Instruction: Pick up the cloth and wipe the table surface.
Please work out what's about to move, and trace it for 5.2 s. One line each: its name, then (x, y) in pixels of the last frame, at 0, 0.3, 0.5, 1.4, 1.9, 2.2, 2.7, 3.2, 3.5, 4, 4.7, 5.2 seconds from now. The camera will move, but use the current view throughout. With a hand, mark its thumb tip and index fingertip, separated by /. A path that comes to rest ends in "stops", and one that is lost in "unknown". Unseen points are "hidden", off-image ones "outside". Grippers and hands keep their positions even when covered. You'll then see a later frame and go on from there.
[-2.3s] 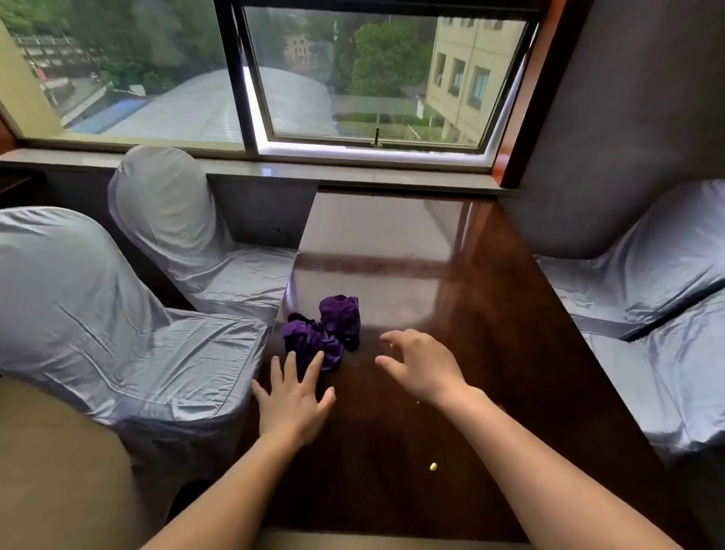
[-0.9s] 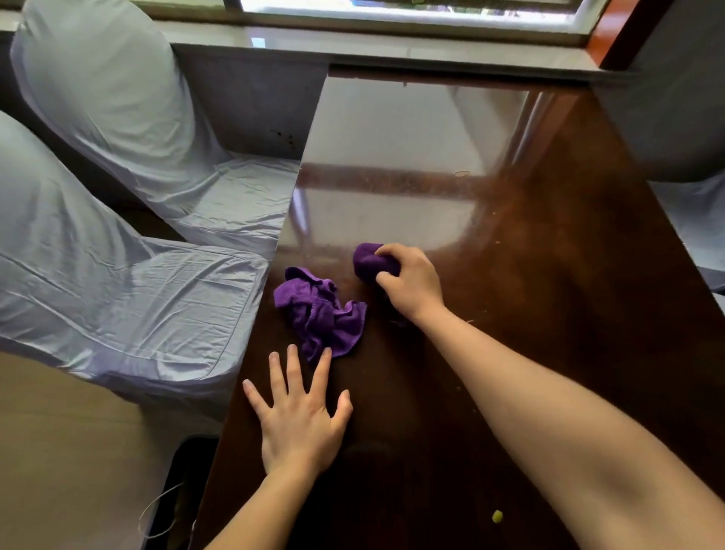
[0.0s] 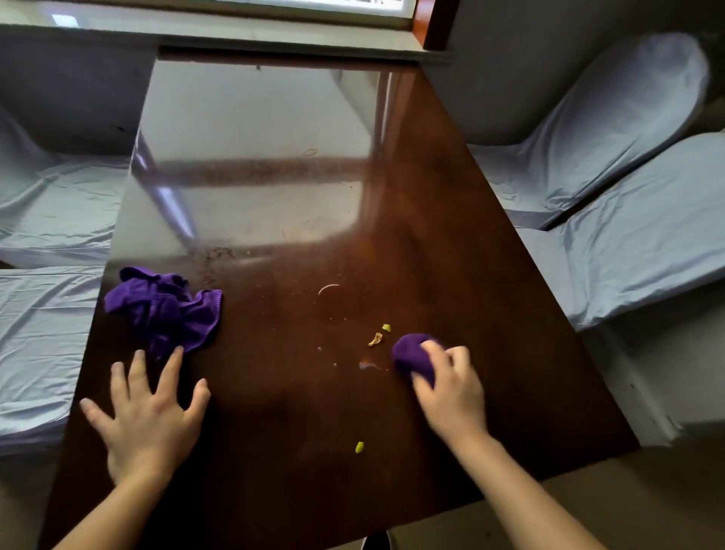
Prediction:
dark purple cloth: (415, 355) (452, 325) (420, 305) (319, 374) (367, 266) (354, 362) (407, 404) (344, 424) (343, 402) (254, 437) (191, 496) (133, 519)
small yellow-green food scraps: (379, 336) (379, 336) (379, 336) (325, 412) (326, 411) (326, 411) (326, 411) (326, 411) (326, 411) (326, 411) (181, 484) (116, 504)
left hand: (202, 382)/(174, 352) (202, 383)/(174, 352) (202, 383)/(174, 352) (201, 385)/(174, 352) (200, 385)/(173, 352) (200, 384)/(173, 353) (199, 385)/(175, 352) (139, 406)/(135, 382) (59, 488)/(67, 457) (9, 489)/(43, 464) (30, 484)/(45, 462) (27, 490)/(54, 462)
right hand: (413, 378)/(421, 349) (450, 318)/(453, 306) (421, 298)/(421, 288) (344, 371)/(322, 352) (373, 277)/(365, 258) (372, 389)/(354, 360) (413, 402)/(421, 381) (360, 406)/(357, 394) (349, 393)/(350, 377) (284, 421)/(269, 406) (207, 504)/(200, 465) (164, 497)/(153, 470)

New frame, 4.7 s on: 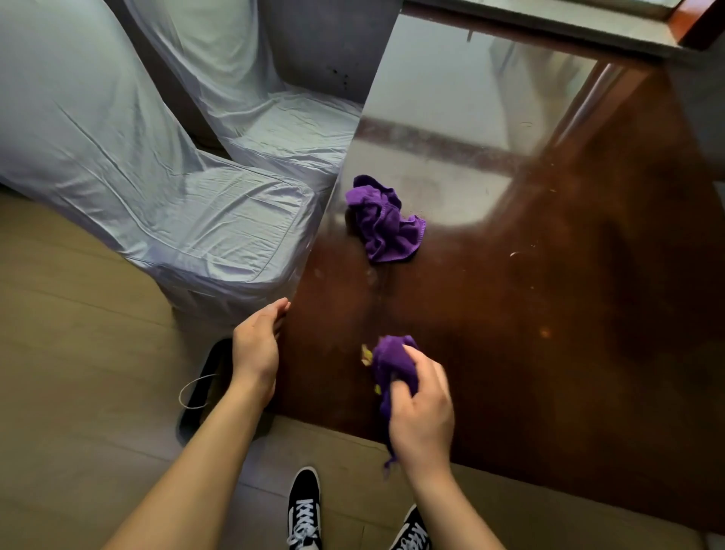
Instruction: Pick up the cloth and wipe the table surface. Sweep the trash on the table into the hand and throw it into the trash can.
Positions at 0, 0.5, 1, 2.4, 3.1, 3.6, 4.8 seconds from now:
dark purple cloth: (394, 366) (365, 359) (344, 362) (295, 358) (285, 364) (291, 357) (257, 343)
small yellow-green food scraps: (368, 358) (329, 347) (322, 349) (272, 353) hidden hidden (164, 372)
left hand: (276, 307)/(288, 297) (278, 309)/(294, 299) (280, 309)/(295, 298) (253, 330)/(274, 319) (255, 326)/(267, 316) (260, 324)/(273, 320) (149, 361)/(166, 346)
right hand: (397, 380)/(399, 348) (378, 356)/(377, 332) (354, 364)/(352, 339) (309, 341)/(304, 327) (293, 338)/(289, 327) (300, 329)/(296, 321) (257, 324)/(254, 312)

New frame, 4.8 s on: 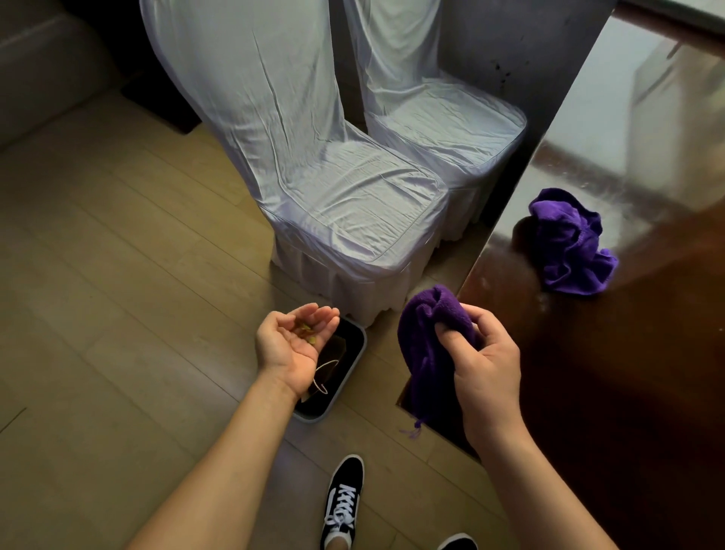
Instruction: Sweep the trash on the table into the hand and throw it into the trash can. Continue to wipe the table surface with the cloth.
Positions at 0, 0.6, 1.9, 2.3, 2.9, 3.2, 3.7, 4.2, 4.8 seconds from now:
dark purple cloth: (431, 342) (365, 314) (484, 337) (663, 322) (621, 225) (618, 235) stops
bright purple cloth: (571, 242) (571, 242) (571, 242) (571, 242) (571, 242) (556, 216) (579, 284) (671, 395) outside
left hand: (301, 320)/(320, 310) (280, 302)/(307, 303) (402, 293)/(423, 267) (539, 276)/(534, 245) (545, 264)/(535, 238) (539, 257)/(531, 233) (530, 269)/(525, 251) (596, 316)/(594, 291) (636, 332)/(629, 289)
right hand: (437, 322)/(441, 310) (365, 297)/(366, 280) (535, 304)/(520, 294) outside/(712, 278) (633, 216)/(639, 192) (558, 249)/(570, 207) (589, 338)/(588, 300) (651, 443)/(670, 394) outside

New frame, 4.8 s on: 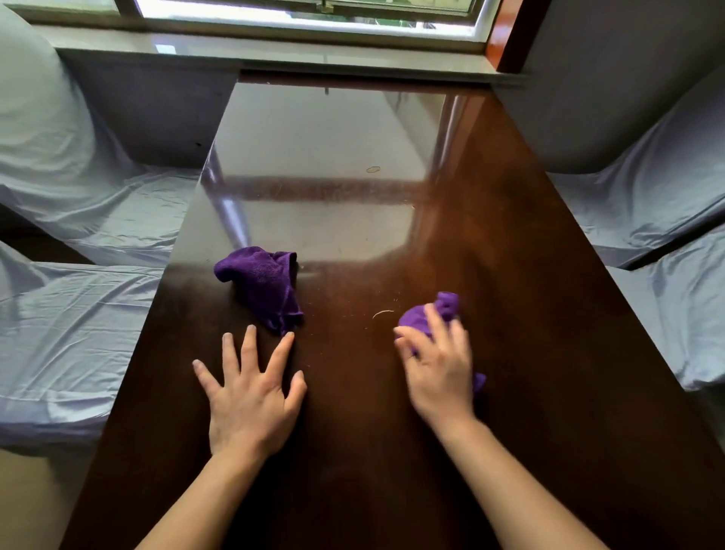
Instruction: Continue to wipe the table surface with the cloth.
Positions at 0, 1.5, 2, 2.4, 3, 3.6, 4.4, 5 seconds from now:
bright purple cloth: (431, 323) (403, 281) (362, 372) (355, 272) (336, 387) (404, 347) (319, 363) (375, 256)
left hand: (299, 370)/(285, 330) (281, 372)/(282, 337) (281, 373)/(279, 338) (280, 371)/(262, 339) (275, 376)/(261, 340) stops
right hand: (402, 343)/(401, 330) (385, 279)/(387, 270) (361, 411)/(352, 384) (345, 263)/(342, 263) (337, 425)/(321, 410) (397, 382)/(389, 359) (322, 402)/(305, 375) (367, 272)/(364, 255)

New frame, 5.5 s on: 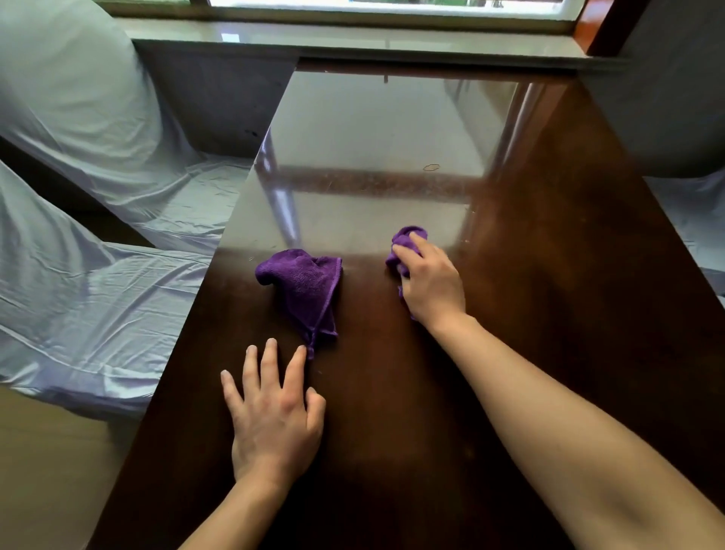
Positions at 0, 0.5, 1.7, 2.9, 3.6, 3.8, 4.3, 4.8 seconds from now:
bright purple cloth: (407, 254) (423, 287) (543, 296) (281, 443) (237, 338) (275, 403) (445, 400) (524, 343)
left hand: (310, 393)/(297, 356) (309, 395)/(297, 358) (319, 390)/(298, 353) (222, 445)/(233, 389) (186, 435)/(195, 402) (194, 440)/(198, 404) (261, 417)/(250, 383) (313, 387)/(305, 347)
right hand: (403, 270)/(395, 248) (437, 316)/(418, 295) (559, 327)/(538, 290) (273, 488)/(259, 458) (239, 372)/(235, 353) (287, 433)/(285, 412) (472, 378)/(467, 359) (537, 369)/(538, 350)

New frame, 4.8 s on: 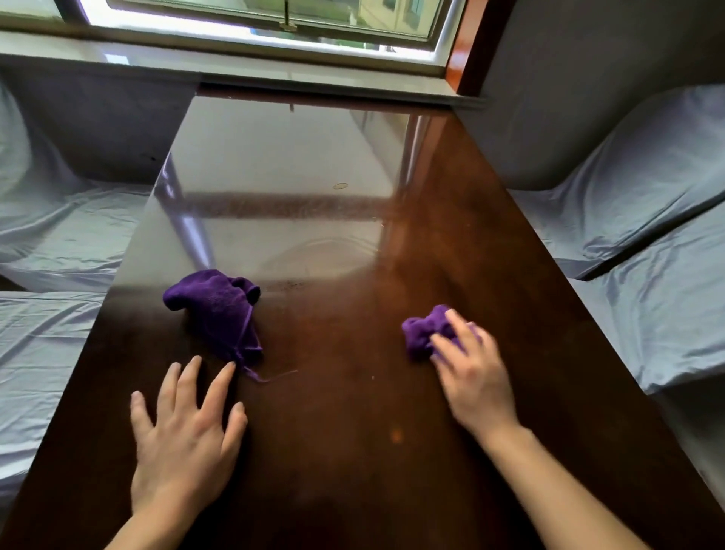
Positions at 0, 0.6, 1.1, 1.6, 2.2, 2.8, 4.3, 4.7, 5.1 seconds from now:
dark purple cloth: (216, 311) (216, 311) (216, 311) (216, 311) (216, 311) (216, 311) (216, 311) (216, 311) (247, 287)
bright purple cloth: (432, 332) (398, 274) (281, 299) (265, 239) (330, 254) (318, 227) (277, 402) (141, 343) (187, 288)
left hand: (237, 408)/(226, 370) (238, 411)/(228, 373) (236, 412)/(228, 374) (236, 414)/(229, 374) (236, 413)/(228, 373) (235, 415)/(228, 373) (123, 453)/(130, 397) (123, 455)/(121, 409) (119, 451)/(120, 407)
right hand: (444, 353)/(444, 336) (406, 288)/(409, 279) (291, 330)/(287, 321) (279, 241)/(275, 232) (355, 258)/(343, 249) (306, 240)/(310, 236) (271, 449)/(279, 429) (150, 366)/(161, 358) (190, 310)/(204, 299)

